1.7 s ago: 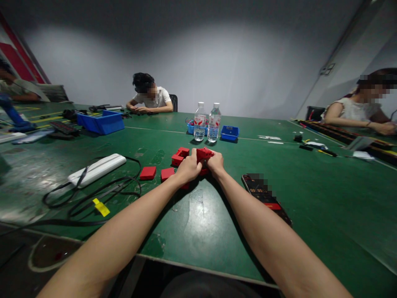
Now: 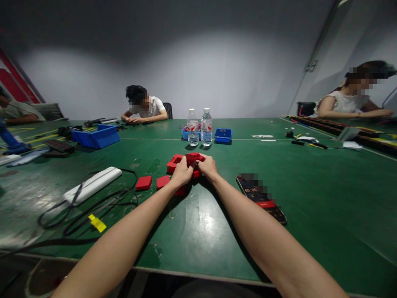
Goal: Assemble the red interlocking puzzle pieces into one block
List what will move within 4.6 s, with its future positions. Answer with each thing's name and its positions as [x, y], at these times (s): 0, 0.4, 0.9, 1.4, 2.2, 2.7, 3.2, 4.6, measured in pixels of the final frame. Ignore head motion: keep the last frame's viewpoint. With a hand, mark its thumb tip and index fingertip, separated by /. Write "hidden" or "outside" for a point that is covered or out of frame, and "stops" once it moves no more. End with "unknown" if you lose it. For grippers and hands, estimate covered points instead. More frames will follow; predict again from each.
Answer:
red U-shaped base piece: [191, 160] [183, 154] [176, 150] [187, 153] [186, 155] [186, 157] stops
left hand: [194, 162]/[192, 160] [187, 155]/[188, 159] [180, 149]/[179, 150] [186, 154]/[188, 154] [190, 154]/[189, 162] stops
right hand: [196, 161]/[193, 158] [196, 154]/[198, 155] [192, 154]/[194, 157] [191, 155]/[191, 156] [193, 154]/[195, 159] [192, 156]/[195, 162] stops

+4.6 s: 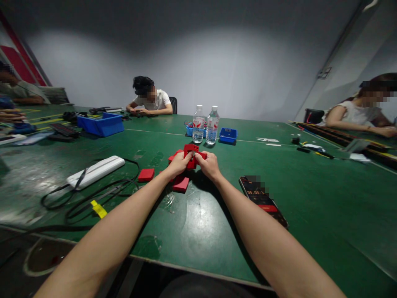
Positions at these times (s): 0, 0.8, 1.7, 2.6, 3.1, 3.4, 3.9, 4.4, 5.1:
left hand: [195, 152]/[193, 160] [193, 152]/[191, 159] [193, 154]/[191, 160] [194, 154]/[190, 161] [197, 153]/[197, 161] [203, 163]/[203, 161] [200, 159]/[201, 157] [203, 161]/[201, 160] [197, 150]/[198, 157]
right hand: [196, 154]/[200, 162] [196, 154]/[200, 162] [195, 156]/[199, 164] [195, 155]/[200, 163] [197, 153]/[197, 160] [204, 149]/[199, 155] [202, 145]/[190, 151] [199, 146]/[190, 153] [198, 146]/[190, 152]

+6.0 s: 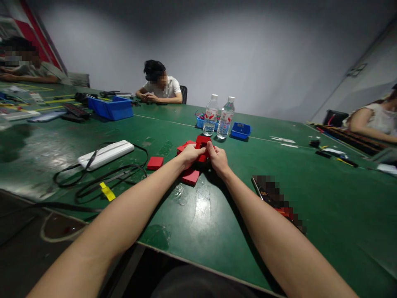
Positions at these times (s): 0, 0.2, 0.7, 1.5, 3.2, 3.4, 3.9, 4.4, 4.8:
red U-shaped base piece: [202, 147] [202, 145] [200, 145] [200, 141] [195, 140] [195, 141] [195, 141] [193, 141] [186, 137]
red square insert piece: hidden hidden hidden [208, 147] [203, 149] [200, 150] [199, 150] [197, 150] [192, 142]
left hand: [212, 147]/[207, 150] [211, 147]/[206, 148] [211, 146]/[203, 145] [211, 142]/[202, 143] [207, 136]/[200, 137] [206, 136]/[201, 139] [204, 136]/[200, 139] [203, 135]/[199, 138] [192, 130]/[188, 135]
right hand: [208, 143]/[204, 154] [209, 142]/[204, 153] [210, 141]/[204, 152] [214, 138]/[208, 150] [211, 139]/[196, 140] [205, 142]/[197, 140] [203, 143]/[194, 143] [201, 144]/[195, 135] [192, 150]/[190, 138]

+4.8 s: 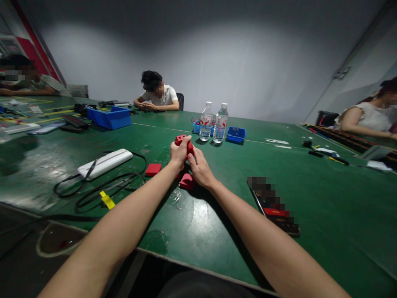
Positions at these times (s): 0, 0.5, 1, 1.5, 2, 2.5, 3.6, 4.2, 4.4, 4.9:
red U-shaped base piece: [183, 143] [167, 142] [179, 144] [192, 145] [185, 147] [187, 148] [191, 151] [192, 152] [196, 153] [197, 151]
red square insert piece: [189, 148] [172, 145] [184, 143] [197, 141] [190, 143] [191, 144] hidden hidden hidden hidden
red square insert piece: [187, 181] [186, 180] [204, 147] [213, 146] [209, 146] [207, 142] [199, 147] [198, 150] [201, 147] [201, 146]
left hand: [188, 136]/[185, 142] [154, 138]/[168, 137] unknown
right hand: [189, 156]/[187, 144] [178, 190]/[183, 175] [201, 138]/[202, 142] [222, 134]/[212, 141] [206, 143]/[207, 140] [202, 145]/[207, 134] [197, 150]/[200, 141] [196, 152]/[197, 143] [197, 148]/[200, 136] [197, 144]/[203, 134]

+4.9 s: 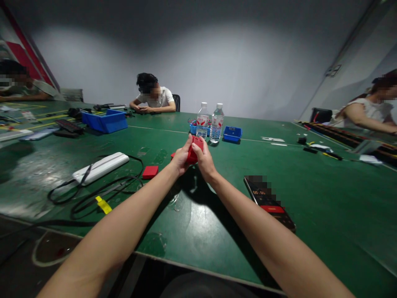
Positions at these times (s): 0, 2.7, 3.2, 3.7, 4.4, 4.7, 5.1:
red U-shaped base piece: [194, 151] [227, 151] hidden hidden [235, 157] stops
red U-shaped base piece: [185, 156] [185, 156] [182, 155] [187, 147] [198, 155] stops
left hand: [191, 135]/[200, 144] [187, 137]/[186, 140] [186, 160]/[177, 158] [191, 145]/[188, 151] [201, 154]/[201, 158] stops
right hand: [193, 145]/[199, 135] [225, 149]/[231, 149] unknown

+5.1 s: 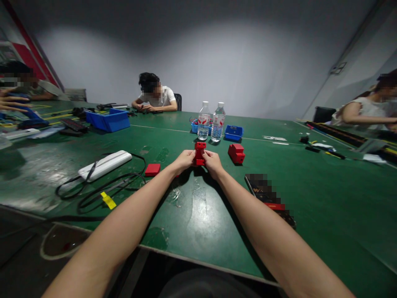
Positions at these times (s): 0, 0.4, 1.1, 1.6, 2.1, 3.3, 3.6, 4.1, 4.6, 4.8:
red U-shaped base piece: [200, 154] [199, 153] [200, 154] [190, 146] [170, 141] [194, 152] [191, 150] stops
red square insert piece: [176, 173] [176, 173] [176, 173] [176, 173] [174, 171] [205, 149] [207, 151] [205, 149] [206, 153] [208, 156]
left hand: [203, 150]/[203, 157] [200, 150]/[201, 158] [201, 151]/[202, 158] [189, 147]/[191, 147] [168, 140]/[174, 137] [194, 150]/[198, 152] [193, 146]/[195, 150] [188, 145]/[193, 149] stops
right hand: [200, 151]/[196, 153] [199, 151]/[196, 153] [201, 152]/[196, 154] [199, 148]/[191, 153] [171, 180]/[172, 170] [203, 145]/[207, 142] [207, 143]/[211, 145] [203, 148]/[208, 146] [210, 146]/[208, 149] [210, 147]/[210, 150]

